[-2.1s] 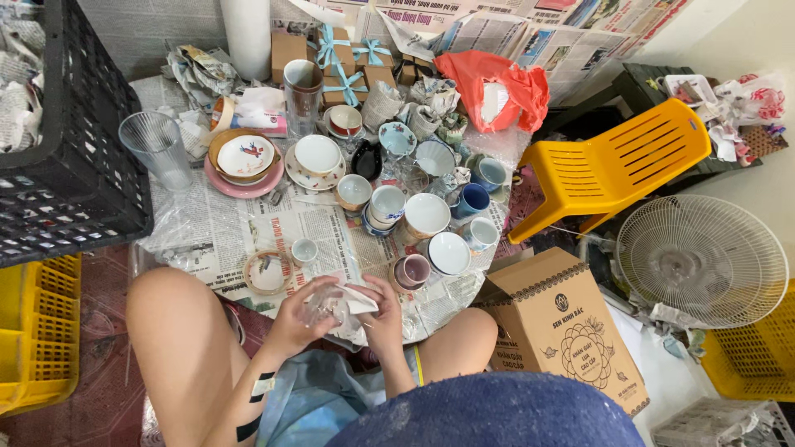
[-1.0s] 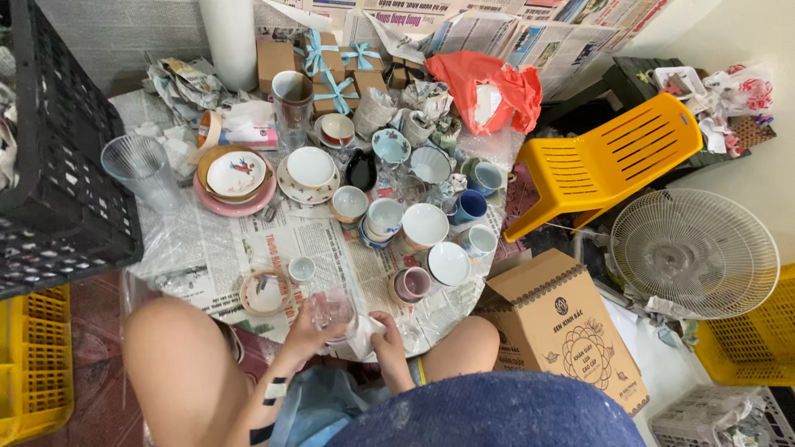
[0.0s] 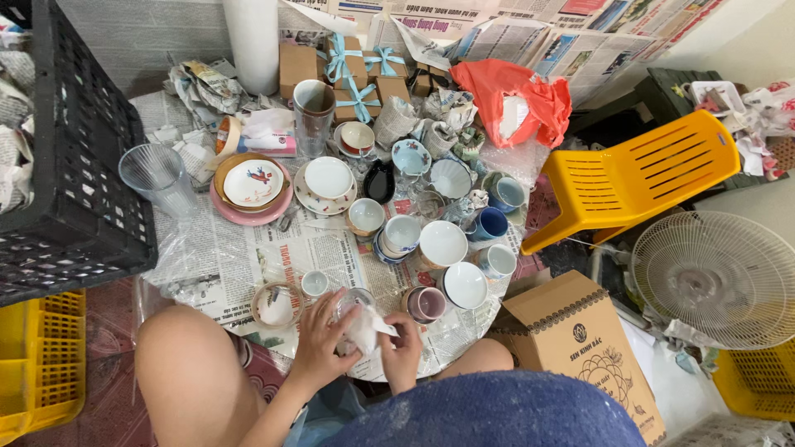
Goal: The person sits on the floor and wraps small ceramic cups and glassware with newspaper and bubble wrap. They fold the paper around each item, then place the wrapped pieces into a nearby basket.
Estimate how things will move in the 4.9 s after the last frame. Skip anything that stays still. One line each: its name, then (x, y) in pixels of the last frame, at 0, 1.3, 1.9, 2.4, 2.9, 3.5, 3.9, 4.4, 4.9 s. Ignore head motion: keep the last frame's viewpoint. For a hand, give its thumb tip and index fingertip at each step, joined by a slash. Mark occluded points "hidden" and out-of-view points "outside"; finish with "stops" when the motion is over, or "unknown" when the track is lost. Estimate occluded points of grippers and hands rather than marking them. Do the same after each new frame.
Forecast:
clear drinking glass: (352, 310) (353, 301) (355, 301) (360, 305) (364, 305) (370, 293) stops
white tissue: (365, 329) (299, 204) stops
left hand: (356, 347)/(354, 310) (308, 266)/(307, 250) (308, 284)/(306, 274) (304, 275)/(307, 265) (373, 325)/(358, 309) (423, 337)/(416, 314) (468, 389)/(472, 382) (446, 371)/(461, 373) (413, 336)/(423, 364)
right hand: (379, 330)/(387, 322) (341, 323)/(339, 308) (351, 327)/(346, 313) (386, 281)/(393, 258) (386, 300)/(395, 270) (454, 372)/(452, 368) (459, 382)/(441, 394) (452, 374)/(425, 380) (414, 345)/(397, 377)

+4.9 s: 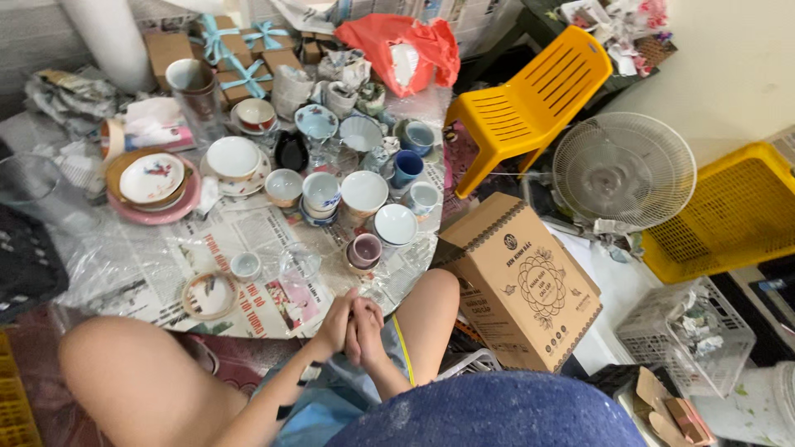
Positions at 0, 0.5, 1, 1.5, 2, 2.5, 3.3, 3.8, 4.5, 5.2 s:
newspaper strip with blue lettering: hidden hidden hidden hidden hidden hidden (487, 345) (436, 361) (328, 301) (255, 299)
left hand: (352, 289)/(371, 313) (327, 280)/(346, 285) (302, 269)/(314, 270) (264, 276)/(246, 249) (264, 265)/(252, 237) (425, 322)/(432, 312) (478, 372)/(476, 352) (435, 346)/(433, 343) (365, 273)/(357, 272) (249, 298)/(202, 272)
right hand: (363, 302)/(354, 336) (353, 297)/(329, 300) (350, 301)/(330, 294) (391, 300)/(378, 291) (469, 343)/(464, 335) (429, 413)/(437, 393) (495, 349)/(495, 351) (485, 330)/(485, 330) (410, 303)/(410, 289) (295, 289)/(306, 273)

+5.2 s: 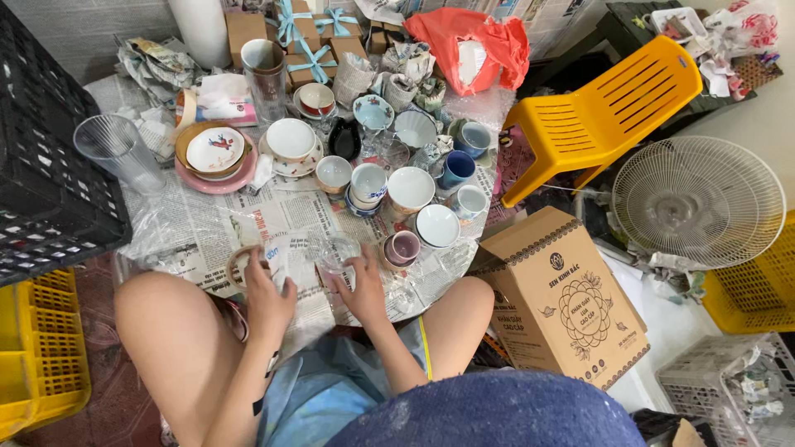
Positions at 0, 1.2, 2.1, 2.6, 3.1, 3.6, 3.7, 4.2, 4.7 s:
clear drinking glass: (335, 258) (352, 273) (362, 293) (357, 309) (355, 304) (344, 296) (343, 296) (342, 292) (337, 285)
newspaper strip with blue lettering: (296, 279) (320, 271) (328, 276) (329, 276) (330, 260) stops
left hand: (290, 278)/(252, 246) (328, 285)/(312, 249) (332, 260)/(339, 231) (350, 271)/(345, 233) (348, 318)/(345, 273) (336, 340)/(343, 271) (335, 329)/(341, 269) (346, 310)/(337, 271) (345, 296)/(336, 270)
right hand: (335, 277)/(348, 263) (371, 285)/(371, 290) (379, 297)/(365, 295) (362, 309)/(355, 308) (369, 302)/(388, 288) (366, 320)/(353, 282) (364, 313)/(350, 279) (353, 311)/(347, 277) (354, 284)/(348, 271)

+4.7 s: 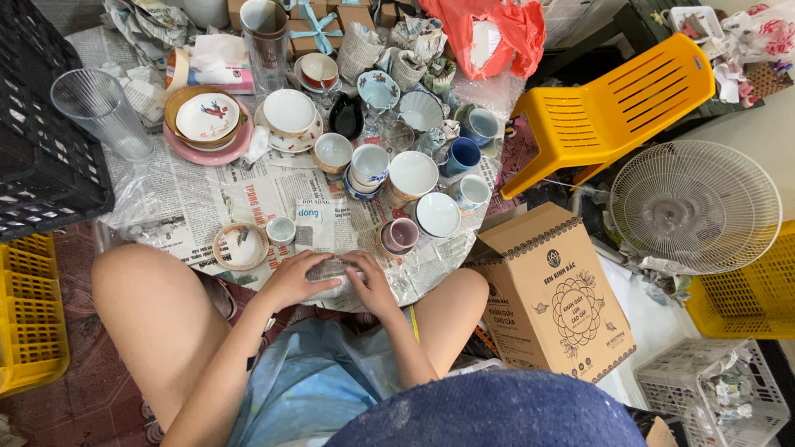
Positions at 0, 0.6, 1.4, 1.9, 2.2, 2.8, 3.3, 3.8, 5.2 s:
newspaper strip with blue lettering: (325, 242) (330, 246) (334, 250) (336, 247) (339, 252) (336, 263) (338, 267) (331, 270) (340, 273)
left hand: (337, 283)/(329, 256) (340, 278)/(325, 267) (338, 312)/(346, 281) (331, 296)/(348, 260) (339, 291)/(348, 253) (344, 281)/(342, 248) (331, 273)/(324, 254) (319, 276)/(309, 261) (345, 282)/(337, 257)
right hand: (347, 271)/(342, 258) (356, 264)/(354, 264) (363, 263)/(357, 261) (349, 291)/(349, 272) (348, 293)/(355, 252) (345, 301)/(350, 256) (345, 298)/(350, 255) (342, 299)/(349, 255) (341, 304)/(349, 263)

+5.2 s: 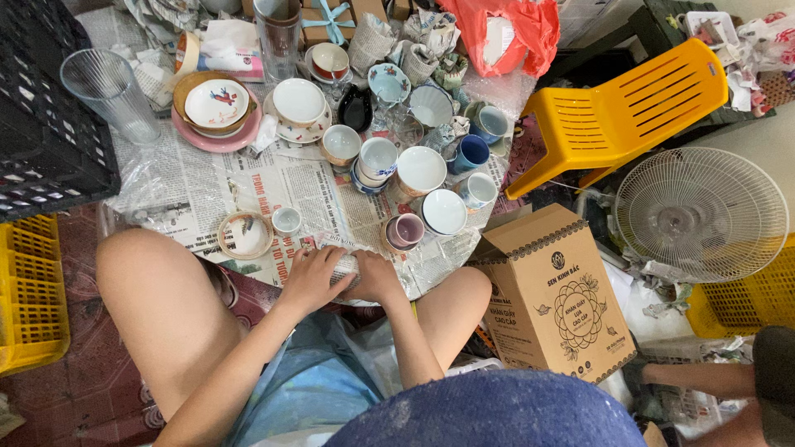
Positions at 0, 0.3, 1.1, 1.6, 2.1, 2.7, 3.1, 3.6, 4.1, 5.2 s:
clear drinking glass: (344, 271) (344, 269) (342, 274) (346, 275) (340, 271) (334, 295) (335, 295) (332, 285) (341, 278) (293, 272)
newspaper strip with blue lettering: (344, 267) (344, 267) (342, 272) (346, 274) (340, 271) (334, 287) (333, 287) (331, 280) (341, 275) (263, 245)
left hand: (350, 276)/(343, 251) (353, 266)/(341, 250) (352, 278)/(341, 246) (336, 291)/(350, 254) (343, 293)/(328, 251) (329, 286)/(327, 269) (331, 286)/(332, 276) (318, 269)/(323, 257) (334, 266)/(323, 248) (248, 242)/(266, 240)
right hand: (344, 298)/(354, 257) (345, 298)/(360, 256) (340, 303)/(354, 260) (336, 301)/(360, 257) (374, 274)/(374, 253) (359, 273)/(359, 268) (354, 268)/(352, 267) (355, 262)/(337, 260) (367, 264)/(351, 254) (296, 283)/(308, 279)

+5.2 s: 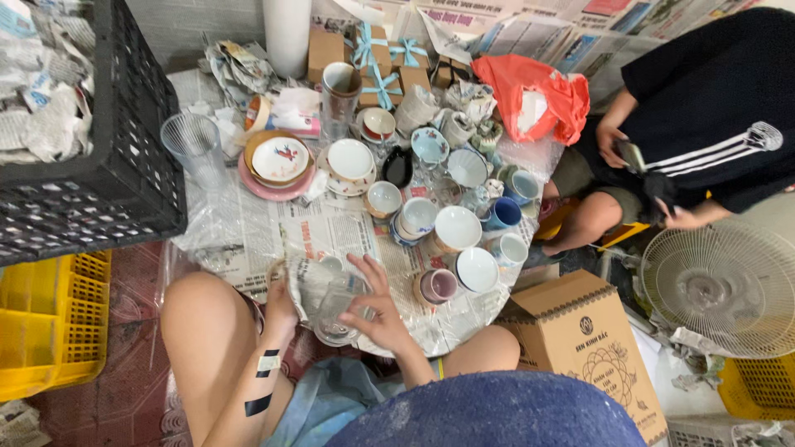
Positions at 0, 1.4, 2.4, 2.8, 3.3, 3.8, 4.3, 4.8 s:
newspaper strip with blue lettering: (304, 279) (408, 336) (488, 422) (389, 320) (304, 296) (268, 295) (262, 276) (292, 264)
newspaper piece with black print: hidden hidden (530, 445) (404, 344) (374, 307) (353, 313) (342, 306) (304, 324)
left hand: (292, 275)/(307, 275) (408, 334)/(416, 340) (500, 407)/(500, 403) (401, 348)/(397, 320) (353, 321)/(346, 307) (319, 291)/(312, 288) (315, 280)/(308, 265) (309, 268)/(320, 266)
right hand: (340, 321)/(350, 319) (512, 408)/(525, 398) outside/(552, 446) (411, 322)/(411, 320) (372, 318)/(371, 305) (388, 311)/(390, 301) (370, 351)/(365, 335) (375, 346)/(363, 323)

